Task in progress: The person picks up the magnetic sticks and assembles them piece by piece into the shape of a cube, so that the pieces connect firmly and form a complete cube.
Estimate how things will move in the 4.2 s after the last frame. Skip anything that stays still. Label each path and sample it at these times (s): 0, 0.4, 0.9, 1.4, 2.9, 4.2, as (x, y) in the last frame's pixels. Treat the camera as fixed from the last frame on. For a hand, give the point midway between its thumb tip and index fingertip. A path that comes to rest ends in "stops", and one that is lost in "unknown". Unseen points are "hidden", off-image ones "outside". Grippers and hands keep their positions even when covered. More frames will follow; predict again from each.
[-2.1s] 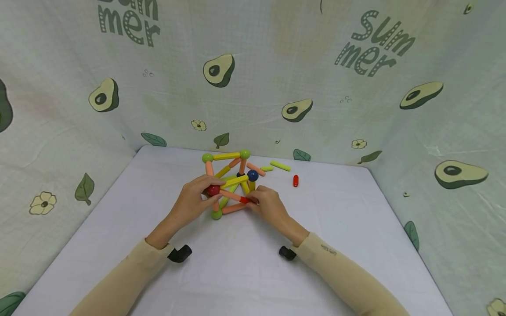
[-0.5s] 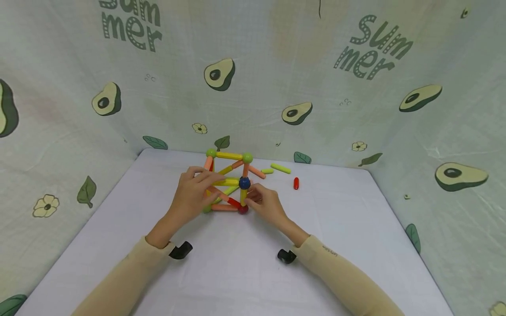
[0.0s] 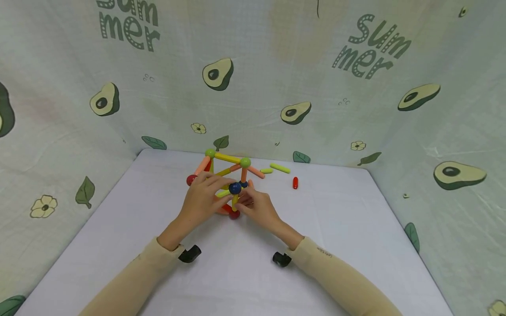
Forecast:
long pink magnetic stick: (251, 186) (251, 186) (251, 186) (251, 186) (253, 190) (267, 179)
left hand: (234, 192) (232, 193) (230, 193) (228, 195) (213, 193) (215, 193)
right hand: (236, 203) (257, 192) (254, 166) (245, 168) (254, 188) (270, 183)

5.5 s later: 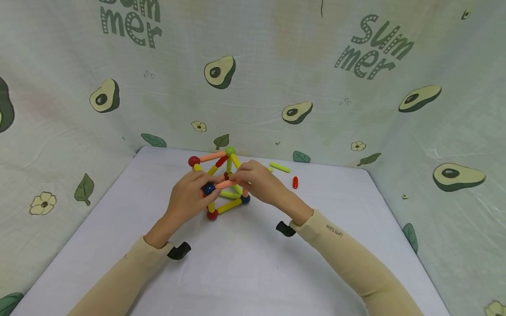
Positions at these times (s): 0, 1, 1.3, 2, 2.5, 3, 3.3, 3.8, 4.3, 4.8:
right hand: (233, 185) (240, 182) (240, 181) (244, 183) (273, 171) (286, 168) (284, 169) (286, 172) (288, 171) (284, 174)

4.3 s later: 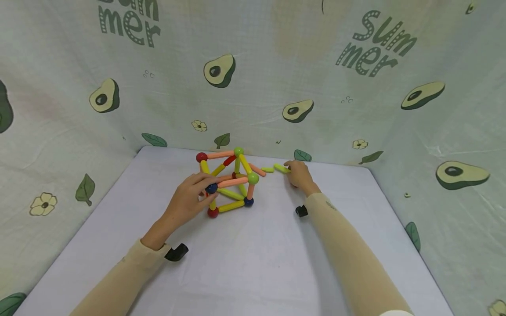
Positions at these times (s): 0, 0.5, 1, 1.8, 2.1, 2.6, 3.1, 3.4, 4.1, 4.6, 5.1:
long lime-green magnetic stick: (281, 169) (280, 170) (273, 187) (245, 203) (235, 203) (230, 201) (231, 204) (229, 204) stops
left hand: (218, 190) (217, 191) (218, 192) (217, 191) (217, 191) (217, 190) (217, 191) (217, 190) (216, 190) (210, 189) (219, 206)
right hand: (288, 170) (285, 173) (276, 192) (246, 209) (235, 208) (229, 203) (230, 207) (227, 208) (231, 207) (233, 204) (234, 204)

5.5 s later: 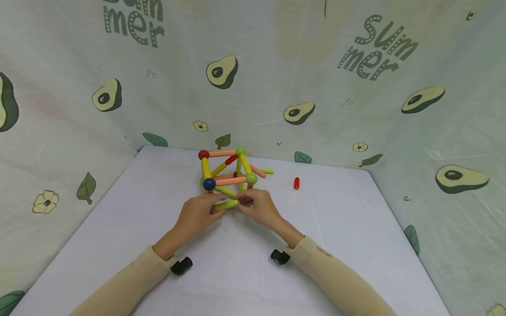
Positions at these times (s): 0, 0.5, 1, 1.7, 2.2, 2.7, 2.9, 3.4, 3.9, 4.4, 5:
short red magnetic stick: (296, 183) (296, 183) (296, 183) (296, 183) (297, 184) (292, 191) (281, 193) (252, 197) (244, 199) stops
right hand: (235, 205) (235, 205) (235, 204) (267, 190) (299, 184) (293, 193) (281, 197) (249, 202) (243, 203) (248, 201) (243, 202)

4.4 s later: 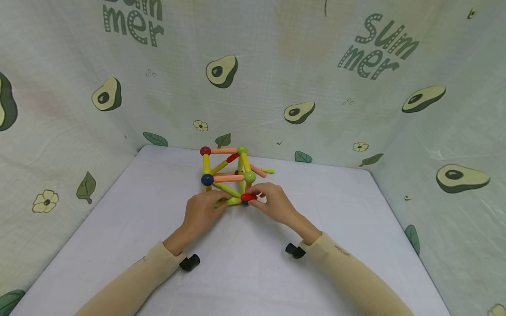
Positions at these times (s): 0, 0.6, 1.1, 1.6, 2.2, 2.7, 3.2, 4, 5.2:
magnetic stick-and-ball cube frame: (227, 177) (227, 177) (227, 177) (227, 177) (227, 177) (226, 178) (226, 177) (228, 179) (222, 191)
long pink magnetic stick: (229, 178) (229, 178) (229, 178) (229, 178) (228, 178) (228, 179) (228, 178) (231, 180) (241, 185)
long lime-green magnetic stick: (226, 203) (226, 203) (225, 202) (224, 200) (224, 196) (222, 196) (225, 194) (224, 199) (236, 208)
short red magnetic stick: (249, 197) (246, 196) (242, 197) (241, 194) (239, 188) (237, 187) (237, 187) (241, 187) (247, 187)
left hand: (230, 204) (229, 204) (231, 203) (233, 200) (232, 195) (231, 194) (223, 191) (205, 152) (191, 181)
right hand: (248, 201) (243, 202) (240, 202) (250, 189) (244, 183) (245, 182) (244, 182) (248, 183) (272, 171)

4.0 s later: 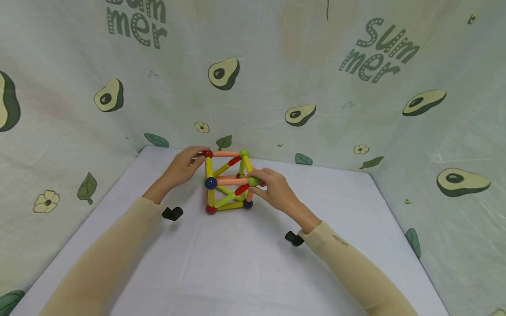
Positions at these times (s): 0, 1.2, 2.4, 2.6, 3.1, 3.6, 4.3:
magnetic stick-and-ball cube frame: (229, 181) (223, 193) stops
long pink magnetic stick: (232, 182) (242, 187) (243, 187) (242, 188) (238, 195) hidden hidden
long lime-green magnetic stick: (225, 200) (237, 210) stops
short lime-green magnetic stick: hidden (269, 172) (249, 166) (238, 171) (219, 177) (210, 179) (209, 182)
left hand: (206, 154) (192, 182) (198, 183) (200, 181) stops
right hand: (249, 184) (273, 173) (252, 168) (241, 173) (222, 180) (211, 182) (209, 184)

